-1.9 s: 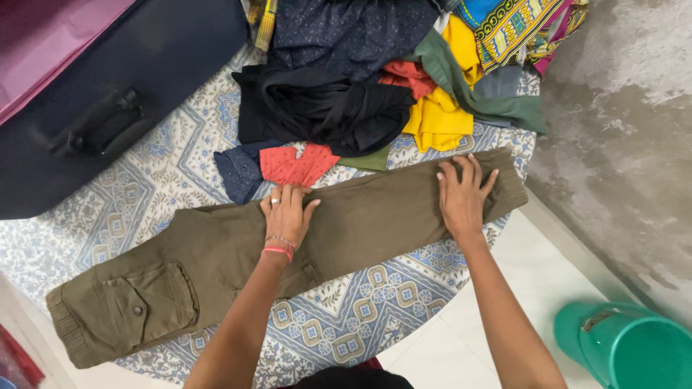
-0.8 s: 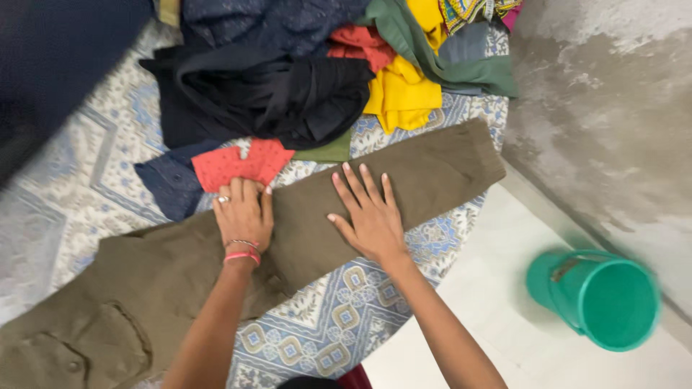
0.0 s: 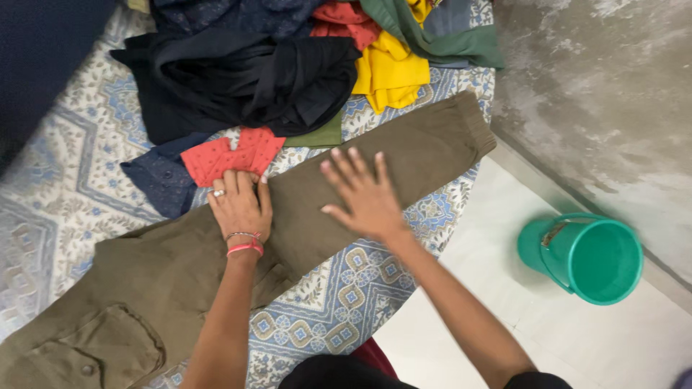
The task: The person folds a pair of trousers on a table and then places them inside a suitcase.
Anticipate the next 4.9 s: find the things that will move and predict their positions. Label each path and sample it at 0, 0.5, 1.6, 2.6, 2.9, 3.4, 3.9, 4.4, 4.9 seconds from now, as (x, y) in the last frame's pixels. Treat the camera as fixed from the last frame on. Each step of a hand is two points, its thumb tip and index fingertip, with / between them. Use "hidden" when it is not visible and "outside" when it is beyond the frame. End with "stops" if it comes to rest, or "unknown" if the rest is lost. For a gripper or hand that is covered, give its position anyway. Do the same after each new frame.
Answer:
left hand: (264, 179)/(255, 182) (264, 175)/(256, 179) (171, 261)/(180, 228) (169, 265)/(178, 232) (172, 273)/(178, 240) (171, 266)/(182, 238) (171, 265)/(181, 238) (173, 270)/(178, 243) (168, 279)/(170, 245)
right hand: (326, 208)/(329, 160) (417, 138)/(440, 105) (210, 288)/(246, 251) (220, 291)/(239, 256) (223, 297)/(238, 259) (186, 278)/(224, 267) (189, 276)/(223, 266) (175, 299)/(208, 284) (174, 311)/(202, 293)

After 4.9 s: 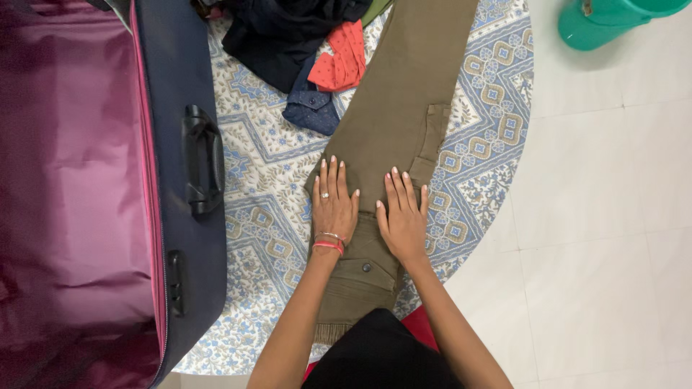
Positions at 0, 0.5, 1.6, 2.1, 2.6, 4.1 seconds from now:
olive green cargo trousers: (389, 135) (389, 135) (389, 142) (385, 148) (381, 151) (381, 152)
left hand: (356, 191)/(339, 164) (354, 191)/(340, 165) (325, 195)/(304, 180) (325, 211)/(302, 198) (325, 248)/(302, 241) (308, 188)/(300, 187)
right hand: (380, 203)/(388, 176) (380, 204)/(389, 177) (349, 227)/(377, 189) (378, 232)/(392, 209) (390, 270)/(407, 247) (381, 260)/(392, 265)

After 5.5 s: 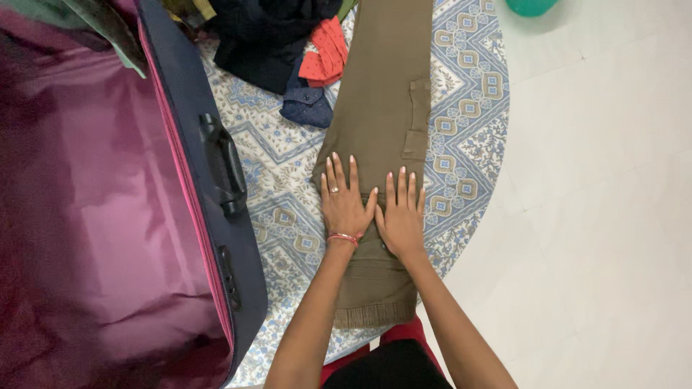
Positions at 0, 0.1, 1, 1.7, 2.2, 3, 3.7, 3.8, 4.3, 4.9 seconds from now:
olive green cargo trousers: (378, 132) (378, 132) (378, 132) (378, 132) (378, 132) (378, 132) (369, 129) (373, 123) (357, 147) (352, 168)
left hand: (376, 189)/(348, 157) (377, 188)/(347, 158) (375, 106)/(347, 82) (383, 98)/(350, 78) (371, 111)/(342, 87) (375, 113)/(349, 89) (374, 109)/(349, 82) (376, 108)/(349, 80) (373, 85)/(344, 76) (390, 72)/(373, 74)
right hand: (375, 204)/(392, 173) (379, 206)/(394, 175) (373, 95)/(361, 70) (380, 19)/outside (377, 32)/outside outside outside outside outside (417, 83)/(396, 71)

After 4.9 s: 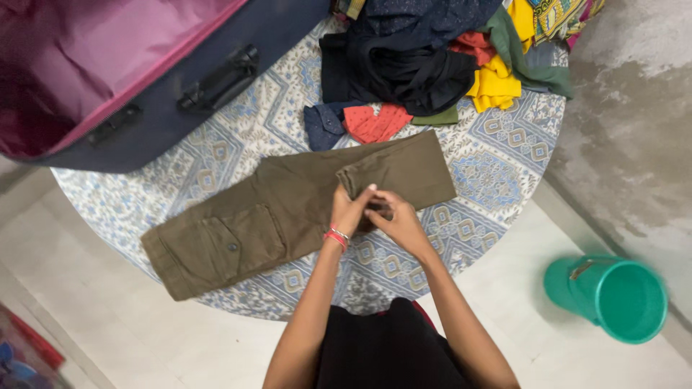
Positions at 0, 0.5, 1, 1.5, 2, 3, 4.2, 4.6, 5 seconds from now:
olive green cargo trousers: (308, 207) (309, 203) (338, 189) (342, 190) (323, 197) (301, 206) (364, 190) stops
left hand: (371, 190)/(366, 179) (362, 178)/(359, 168) (387, 181)/(378, 167) (368, 185)/(355, 177) (272, 219)/(257, 211) (210, 242)/(190, 240) (284, 214)/(258, 219) (306, 207)/(270, 195) (328, 208)/(296, 187)
right hand: (368, 215)/(371, 194) (447, 193)/(460, 159) (493, 173)/(498, 149) (465, 198)/(484, 165) (407, 225)/(398, 195) (351, 241)/(357, 208) (466, 192)/(466, 184) (452, 172)/(458, 144) (402, 175)/(417, 138)

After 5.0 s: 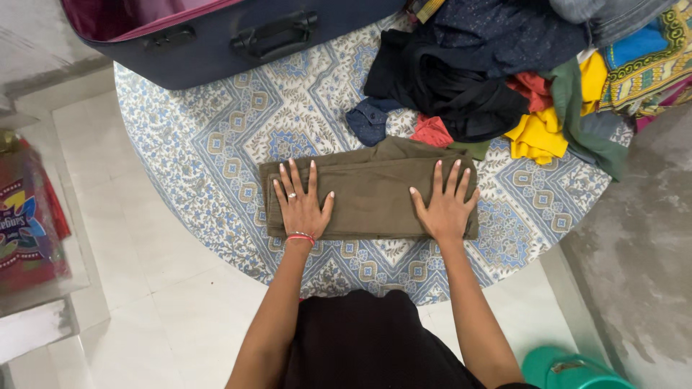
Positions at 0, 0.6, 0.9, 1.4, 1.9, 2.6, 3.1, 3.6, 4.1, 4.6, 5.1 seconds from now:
olive green cargo trousers: (370, 192) (370, 192) (370, 192) (370, 192) (370, 192) (368, 192) (367, 198) (349, 199) (375, 192) (384, 192) (385, 189)
left hand: (331, 193)/(310, 162) (357, 188)/(341, 161) (357, 189)/(347, 160) (354, 191)/(346, 161) (343, 191)/(332, 163) (290, 188)/(274, 195) (299, 191)/(298, 176) (334, 198)/(305, 177) (376, 212)/(376, 179) (403, 216)/(400, 183) (375, 195)/(360, 161)
right hand: (412, 191)/(440, 162) (384, 188)/(404, 159) (362, 186)/(366, 157) (361, 188)/(364, 160) (348, 194)/(361, 168) (325, 207)/(341, 179) (328, 199)/(344, 176) (319, 211)/(324, 197) (377, 208)/(391, 186) (435, 215)/(430, 190) (391, 173)/(414, 146)

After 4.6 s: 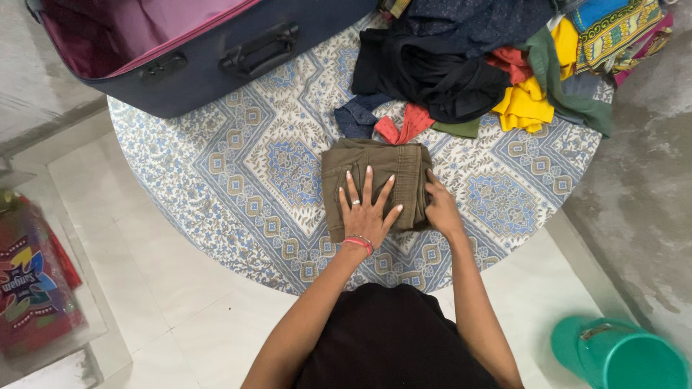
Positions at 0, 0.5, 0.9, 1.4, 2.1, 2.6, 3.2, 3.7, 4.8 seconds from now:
olive green cargo trousers: (377, 189) (378, 185) (378, 185) (378, 185) (378, 185) (378, 185) (378, 191) (404, 180) (336, 213)
left hand: (400, 207)/(391, 176) (370, 192)/(350, 162) (370, 192)/(348, 162) (367, 189)/(336, 164) (350, 184)/(318, 169) (350, 185)/(319, 171) (347, 185)/(315, 173) (358, 185)/(372, 169) (276, 207)/(306, 204)
right hand: (430, 202)/(421, 180) (381, 169)/(399, 140) (372, 175)/(403, 142) (375, 174)/(407, 140) (389, 176)/(430, 164) (387, 178)/(429, 166) (398, 188)/(416, 193) (392, 189)/(428, 171) (310, 240)/(326, 208)

